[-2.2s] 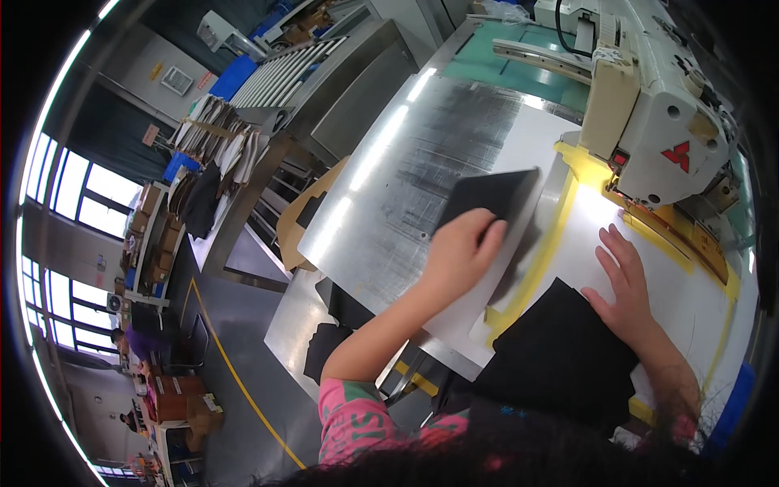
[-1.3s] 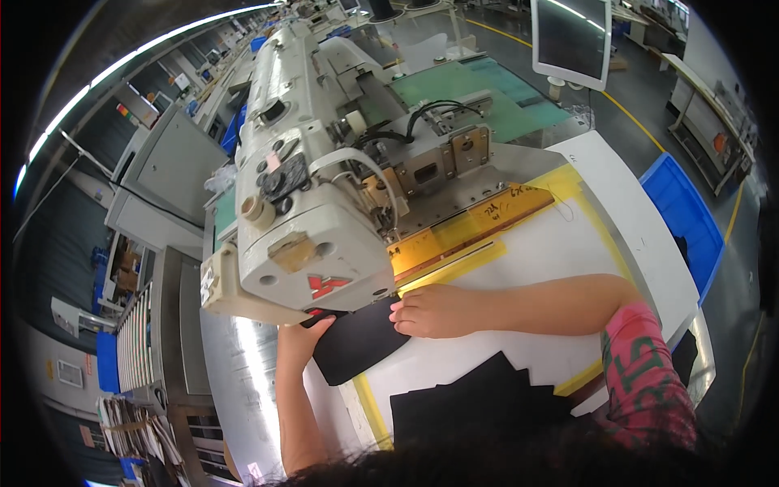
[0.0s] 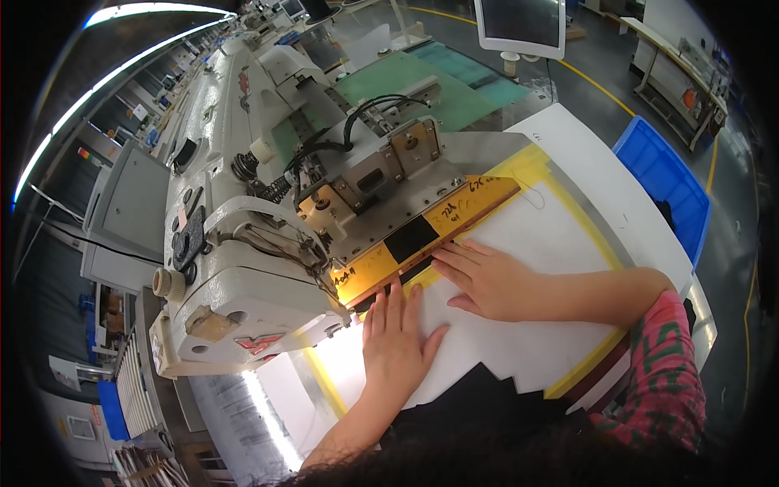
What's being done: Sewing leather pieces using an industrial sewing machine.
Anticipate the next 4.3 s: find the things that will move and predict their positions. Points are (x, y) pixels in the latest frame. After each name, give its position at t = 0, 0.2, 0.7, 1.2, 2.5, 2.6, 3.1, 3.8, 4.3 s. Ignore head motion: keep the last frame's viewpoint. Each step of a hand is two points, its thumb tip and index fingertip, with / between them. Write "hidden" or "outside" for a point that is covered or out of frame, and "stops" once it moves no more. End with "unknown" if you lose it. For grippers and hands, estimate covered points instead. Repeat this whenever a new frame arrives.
black notched leather piece: hidden hidden hidden hidden hidden hidden (468, 420) (471, 373) (452, 357)
left hand: (440, 329)/(412, 288) (430, 336)/(402, 297) (422, 341)/(396, 302) (434, 341)/(409, 301) (421, 335)/(392, 298) (417, 339)/(386, 304) (440, 427)/(429, 402) (411, 398)/(404, 384) (411, 337)/(400, 331)
right hand: (451, 307)/(439, 262) (449, 313)/(440, 266) (446, 318)/(435, 269) (454, 314)/(442, 265) (453, 310)/(442, 265) (455, 342)/(435, 302) (473, 395)/(466, 383) (457, 373)/(439, 362) (434, 327)/(428, 312)

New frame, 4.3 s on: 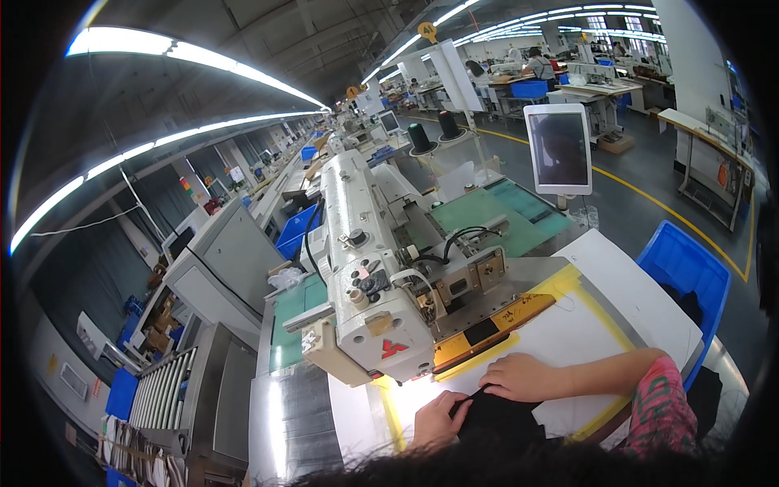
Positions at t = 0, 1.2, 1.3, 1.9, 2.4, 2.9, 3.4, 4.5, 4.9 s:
black notched leather piece: (497, 420) (492, 394) (493, 394) (491, 388) (482, 390) stops
left hand: (468, 401)/(461, 396) (477, 407)/(459, 379) (477, 407)/(459, 378) (475, 407)/(456, 377) (470, 410)/(453, 379) (476, 410)/(454, 378) (479, 410)/(456, 379) (471, 412)/(452, 380) (469, 410)/(450, 381)
right hand: (487, 395)/(484, 386) (473, 364)/(482, 356) (474, 364)/(484, 356) (501, 348)/(517, 340) (502, 386)/(499, 357) (493, 397)/(483, 367) (503, 390)/(496, 360) stops

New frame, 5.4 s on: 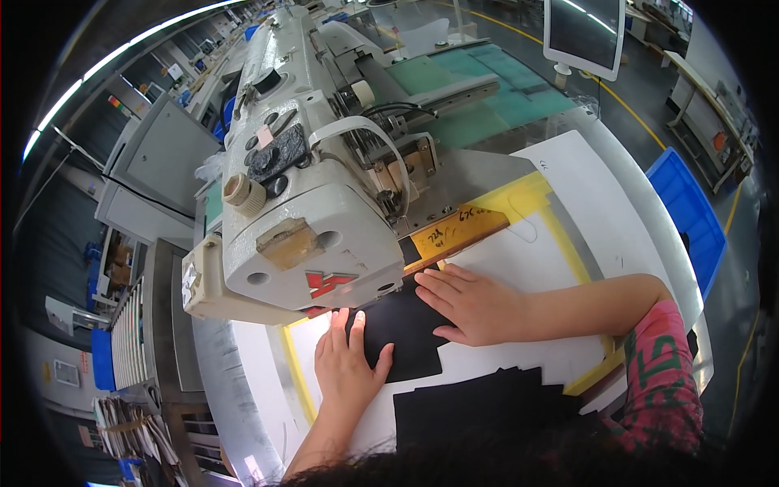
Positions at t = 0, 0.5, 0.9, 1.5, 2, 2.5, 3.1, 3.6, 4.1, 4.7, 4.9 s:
black rounded leather piece: hidden hidden hidden hidden hidden hidden hidden hidden (424, 345) (641, 385) (698, 374)
black notched leather piece: (402, 331) (403, 330) (386, 323) (381, 324) (378, 327) (377, 331) (388, 322) (399, 308) (405, 424) (708, 326) (733, 343)
left hand: (387, 346)/(360, 316) (385, 346)/(358, 317) (446, 331)/(426, 291) (447, 329)/(426, 290) (447, 328)/(426, 289) (449, 326)/(426, 287) (465, 419)/(460, 397) (435, 419)/(427, 383) (424, 403)/(427, 374) (461, 437)/(491, 423) (471, 420)/(500, 408)
right hand: (437, 333)/(423, 287) (446, 330)/(431, 290) (454, 325)/(438, 284) (456, 322)/(439, 285) (454, 319)/(441, 284) (459, 312)/(447, 287) (415, 371)/(391, 342) (410, 344)/(388, 323) (444, 449)/(423, 439) (726, 322)/(732, 297) (743, 348)/(751, 335)

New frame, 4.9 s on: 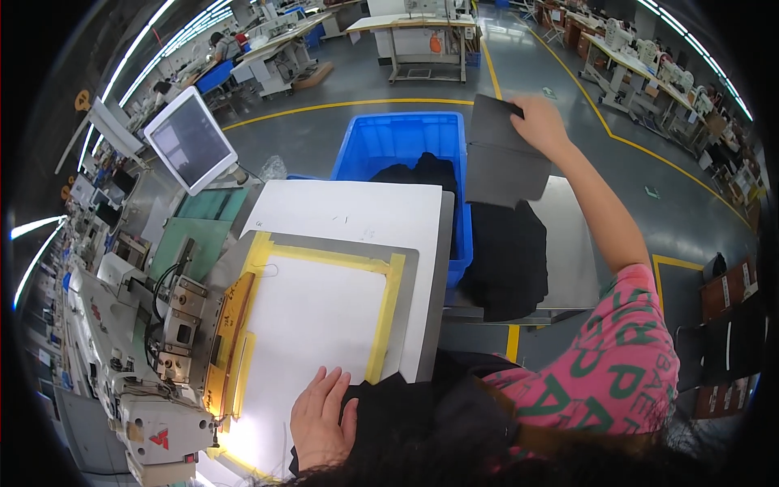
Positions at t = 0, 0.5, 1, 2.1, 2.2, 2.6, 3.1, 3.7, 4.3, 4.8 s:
black rounded leather piece: hidden hidden hidden outside outside (286, 466) (276, 469) (269, 463) (263, 459) (248, 428)
left hand: (351, 402)/(346, 376) (317, 447)/(303, 431) outside outside outside outside/(263, 486) outside/(269, 464) (242, 473)/(227, 467) (231, 468)/(222, 465) (266, 445)/(259, 439)
right hand: (512, 115)/(509, 101) (455, 311)/(448, 312) (350, 423)/(319, 432) (321, 477)/(271, 480) outside (291, 439)/(281, 454) (282, 447)/(276, 472) (270, 432)/(266, 442) (262, 432)/(257, 439) (281, 413)/(272, 421)

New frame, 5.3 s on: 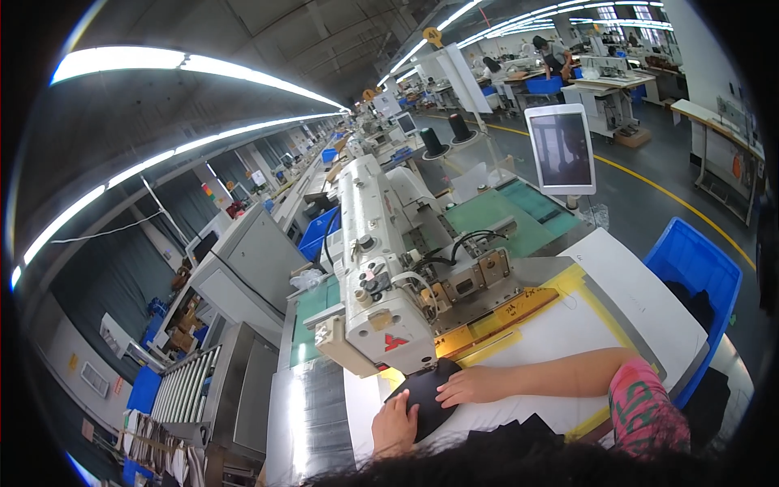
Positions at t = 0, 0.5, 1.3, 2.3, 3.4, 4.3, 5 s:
black rounded leather piece: (426, 397) (401, 400) (470, 357) (474, 344) (470, 347) stops
black notched leather piece: hidden hidden hidden hidden hidden (502, 455) (495, 397)
left hand: (422, 408)/(406, 393) (388, 391)/(381, 384) (485, 389)/(479, 364) (483, 394)/(467, 363) (484, 397)/(469, 370) (486, 450)/(481, 433) (463, 397)/(457, 381)
right hand: (459, 399)/(443, 404) (440, 396)/(421, 400) (493, 373)/(491, 339) (499, 383)/(496, 346) (505, 386)/(504, 351) (516, 442)/(510, 432) (474, 380)/(485, 370)

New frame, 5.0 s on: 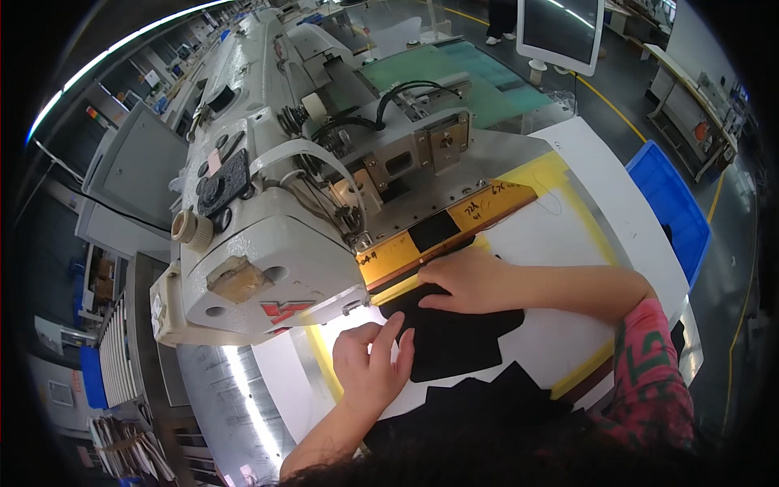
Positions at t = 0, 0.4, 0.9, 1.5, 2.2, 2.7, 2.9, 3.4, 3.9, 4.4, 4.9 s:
black notched leather piece: (453, 335) (442, 312) (448, 318) (447, 319) (445, 318) (444, 308) (440, 305) (430, 310) (391, 306) (409, 317) (439, 312)
left hand: (408, 336)/(399, 318) (420, 333)/(408, 307) (422, 333)/(402, 301) (418, 334)/(398, 296) (424, 334)/(396, 293) (416, 335)/(392, 294) (415, 335)/(391, 294) (406, 340)/(383, 295) (345, 310)/(347, 288) (388, 340)/(363, 303) (420, 335)/(390, 298)
right hand: (420, 308)/(432, 289) (398, 278)/(416, 267) (402, 279)/(415, 268) (398, 277)/(419, 271) (400, 277)/(422, 271) (447, 253)/(464, 239) (450, 253)/(455, 239) (454, 297)/(448, 258) (435, 291)/(432, 251) (433, 301)/(427, 262) (469, 293)/(459, 257)

